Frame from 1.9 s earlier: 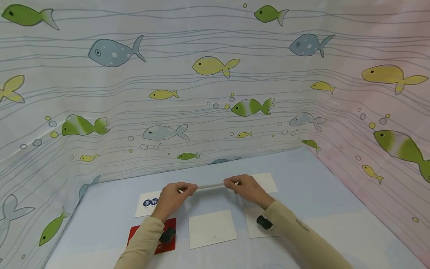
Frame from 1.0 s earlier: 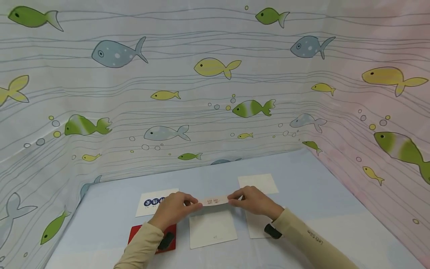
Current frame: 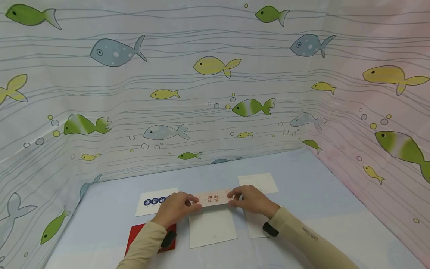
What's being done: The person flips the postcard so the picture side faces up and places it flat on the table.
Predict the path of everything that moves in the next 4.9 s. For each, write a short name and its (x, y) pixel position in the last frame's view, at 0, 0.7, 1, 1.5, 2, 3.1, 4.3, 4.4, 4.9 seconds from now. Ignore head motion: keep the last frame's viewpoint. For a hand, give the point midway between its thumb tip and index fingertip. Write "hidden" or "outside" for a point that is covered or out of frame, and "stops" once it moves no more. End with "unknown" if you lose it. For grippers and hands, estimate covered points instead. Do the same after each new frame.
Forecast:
left hand: (196, 206) (196, 201) (197, 200) (197, 201) (196, 202) (196, 198) (193, 219) (193, 221) (193, 227)
right hand: (225, 202) (224, 197) (224, 196) (223, 197) (224, 198) (224, 195) (225, 212) (225, 214) (225, 218)

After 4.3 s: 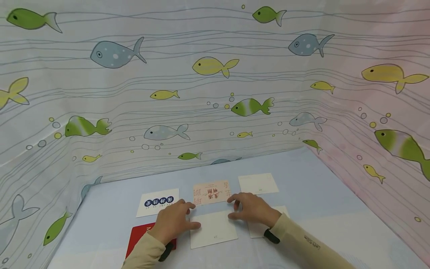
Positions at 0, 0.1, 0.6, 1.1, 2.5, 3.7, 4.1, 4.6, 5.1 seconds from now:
red postcard with Chinese characters and white back: (214, 229) (214, 229) (214, 229) (214, 228) (214, 227) (212, 213) (213, 215) (214, 224) (215, 232)
left hand: (193, 219) (193, 221) (193, 227) (192, 223) (190, 221) (191, 212) (194, 221) (196, 238) (196, 246)
right hand: (225, 212) (225, 213) (225, 218) (225, 219) (226, 215) (227, 207) (227, 213) (228, 232) (230, 240)

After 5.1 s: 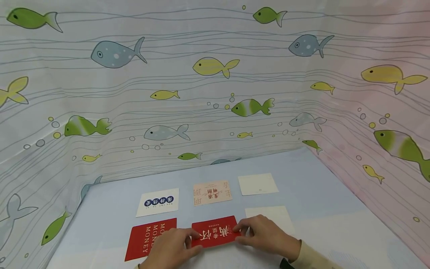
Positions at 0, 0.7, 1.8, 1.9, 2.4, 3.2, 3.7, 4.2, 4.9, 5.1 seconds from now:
left hand: (197, 246) (196, 244) (196, 238) (196, 237) (196, 238) (197, 232) (206, 207) (224, 196) (238, 184) (239, 183)
right hand: (230, 240) (229, 237) (227, 234) (227, 234) (228, 234) (228, 232) (240, 211) (256, 198) (268, 185) (269, 182)

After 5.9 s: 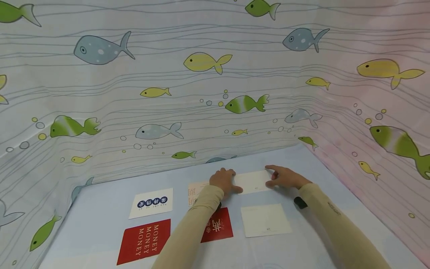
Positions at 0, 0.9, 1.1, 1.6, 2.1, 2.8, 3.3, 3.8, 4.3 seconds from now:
white postcard with large blue characters: (253, 182) (253, 181) (253, 181) (254, 181) (255, 181) (255, 180) (256, 179) (257, 175) (261, 170)
left hand: (235, 183) (231, 180) (231, 180) (232, 180) (233, 178) (233, 175) (235, 172) (239, 173) (243, 174)
right hand: (262, 177) (263, 177) (263, 176) (264, 176) (267, 174) (267, 173) (267, 171) (269, 168) (272, 167)

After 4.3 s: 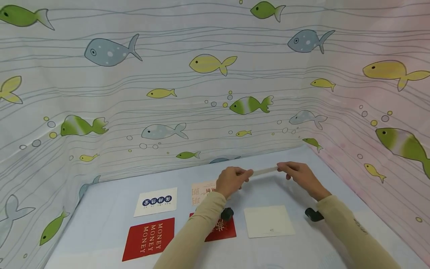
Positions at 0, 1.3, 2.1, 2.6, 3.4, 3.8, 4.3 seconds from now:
white postcard with large blue characters: (265, 170) (263, 191) (260, 186) stops
left hand: (247, 175) (248, 203) (245, 195) (244, 195) (243, 192) (243, 193) (247, 218)
right hand: (276, 168) (276, 196) (272, 192) (271, 191) (271, 190) (273, 189) (278, 197)

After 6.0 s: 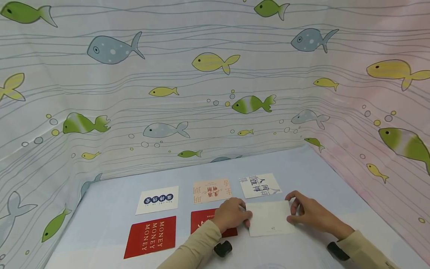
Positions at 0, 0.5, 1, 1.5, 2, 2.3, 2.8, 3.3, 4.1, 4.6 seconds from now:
dark blue postcard with white back: (270, 218) (270, 217) (270, 214) (272, 205) (270, 203) (272, 208) (277, 224) (275, 221) (272, 213) (272, 214)
left hand: (245, 214) (247, 214) (249, 205) (251, 202) (255, 207) (256, 219) (263, 240) (263, 237) (257, 229) (257, 229)
right hand: (283, 211) (285, 208) (286, 206) (289, 201) (287, 203) (289, 215) (297, 229) (295, 227) (291, 221) (290, 222)

